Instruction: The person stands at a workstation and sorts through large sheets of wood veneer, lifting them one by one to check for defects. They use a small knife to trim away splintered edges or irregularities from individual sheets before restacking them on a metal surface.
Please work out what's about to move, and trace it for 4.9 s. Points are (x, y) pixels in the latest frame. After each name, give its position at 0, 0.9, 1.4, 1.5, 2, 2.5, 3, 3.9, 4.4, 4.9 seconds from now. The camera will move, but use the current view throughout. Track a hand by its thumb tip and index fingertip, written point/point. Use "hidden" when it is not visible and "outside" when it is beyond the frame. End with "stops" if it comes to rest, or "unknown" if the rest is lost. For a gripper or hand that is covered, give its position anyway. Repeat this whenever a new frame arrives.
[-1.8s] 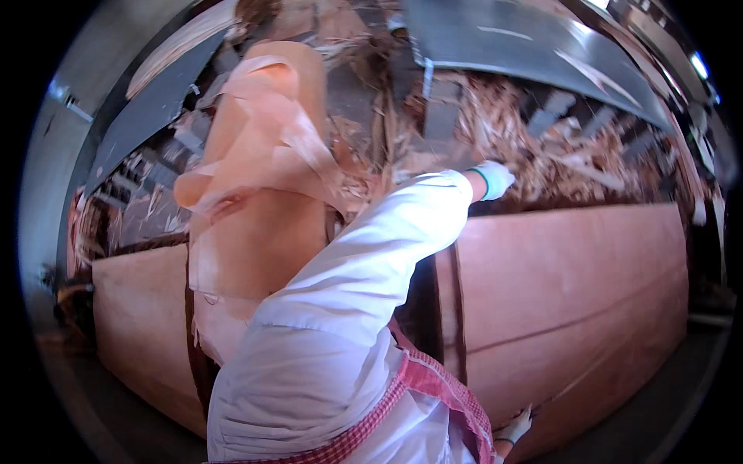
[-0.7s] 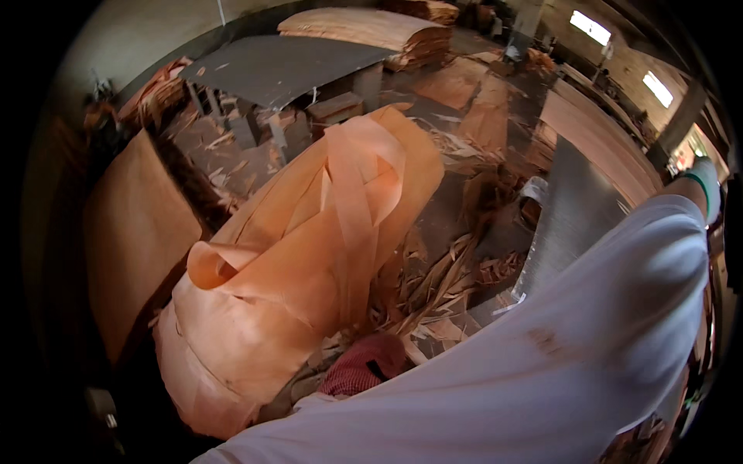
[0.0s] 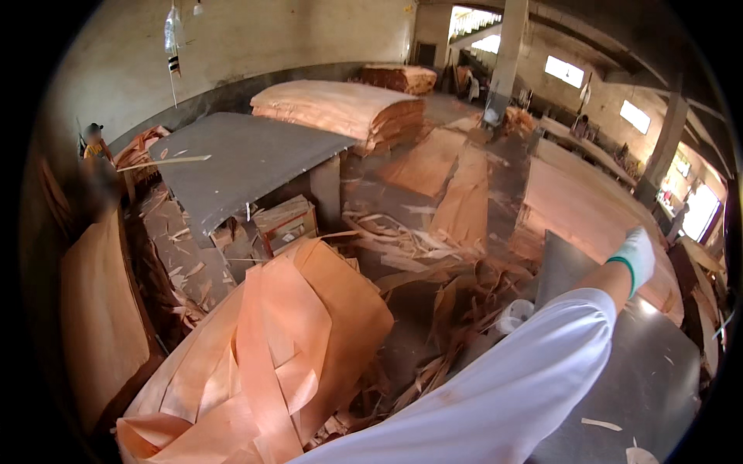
long thin wooden stick: hidden hidden (579, 189) (569, 184) (542, 175) (568, 180) (525, 180) (531, 166) (534, 158) (537, 161)
large split wood veneer sheet: (592, 220) (592, 220) (592, 220) (592, 220) (592, 220) (568, 206) (578, 202) (576, 195) (564, 200) (566, 200)
small dark knife: hidden hidden hidden hidden (529, 204) (535, 199) (546, 167) (538, 165) (558, 163) (561, 165)
left hand: (592, 266)/(594, 265) (497, 188)/(496, 187) (506, 178)/(506, 183) (512, 181)/(511, 187) (506, 168)/(503, 169) (512, 160)/(510, 160) (522, 177)/(519, 178) (525, 183)/(524, 185) (541, 150)/(538, 151) (543, 147)/(543, 149)
right hand: outside (589, 275)/(584, 279) (542, 209)/(543, 211) (531, 202)/(530, 204) (526, 200)/(525, 203) (534, 195)/(532, 199) (545, 166)/(545, 169) (536, 163)/(535, 165) (556, 162)/(555, 165) (559, 164)/(559, 168)

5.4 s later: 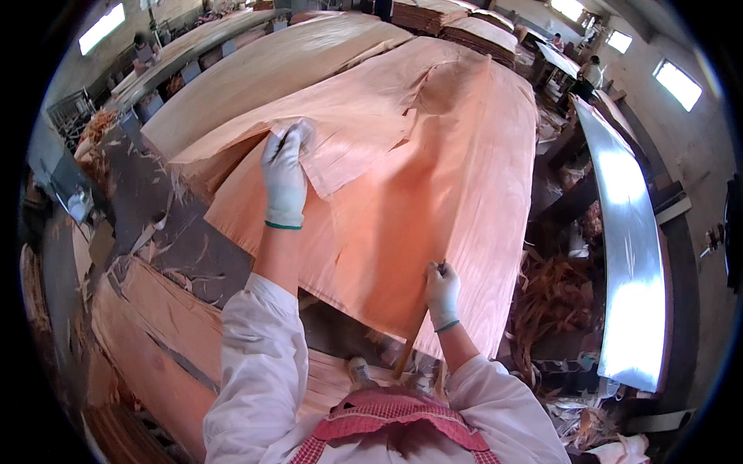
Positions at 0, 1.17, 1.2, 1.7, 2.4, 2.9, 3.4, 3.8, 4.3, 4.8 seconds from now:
long thin wooden stick: (412, 336) hidden hidden hidden hidden hidden (642, 401) (667, 322) (669, 313) (664, 321)
large split wood veneer sheet: (395, 168) (552, 288) (558, 292) (624, 309) (652, 286) (652, 311) (655, 312) (652, 313) (644, 303) (643, 305)
small dark knife: (441, 268) hidden hidden hidden (672, 353) (669, 362) (652, 370) (653, 364) (652, 364) (649, 368)
left hand: (294, 133)/(299, 124) (595, 398)/(599, 388) (596, 401)/(600, 391) (611, 400)/(612, 393) (660, 368)/(661, 362) (646, 378)/(645, 371) (628, 387)/(627, 383) (618, 378)/(618, 378) (573, 436)/(569, 440) (576, 438)/(571, 441)
right hand: (433, 263)/(431, 272) (606, 391)/(600, 386) (608, 395)/(603, 389) (645, 384)/(641, 383) (671, 350)/(669, 350) (667, 355)/(665, 356) (650, 367)/(649, 371) (652, 362)/(651, 365) (650, 363)/(648, 365) (647, 368)/(647, 370)

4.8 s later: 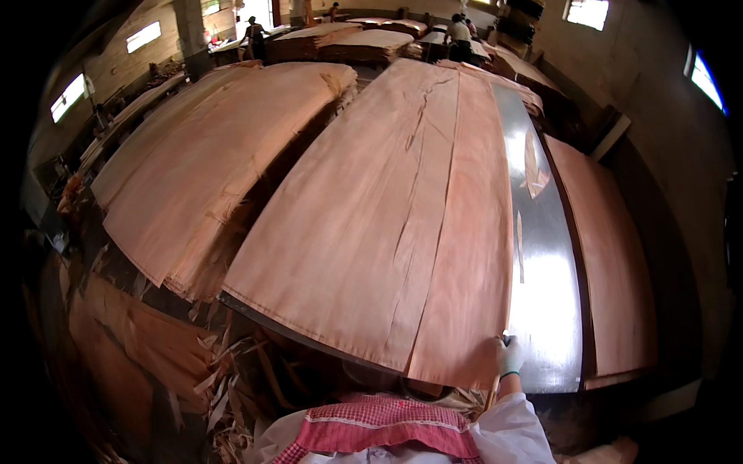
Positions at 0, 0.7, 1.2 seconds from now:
long thin wooden stick: (512, 238) (511, 273) (500, 407)
left hand: (276, 423)/(276, 425) (318, 337)/(317, 340) (320, 333)/(318, 335)
right hand: (499, 340)/(506, 345) (469, 440)/(475, 441) (484, 437)/(488, 444)

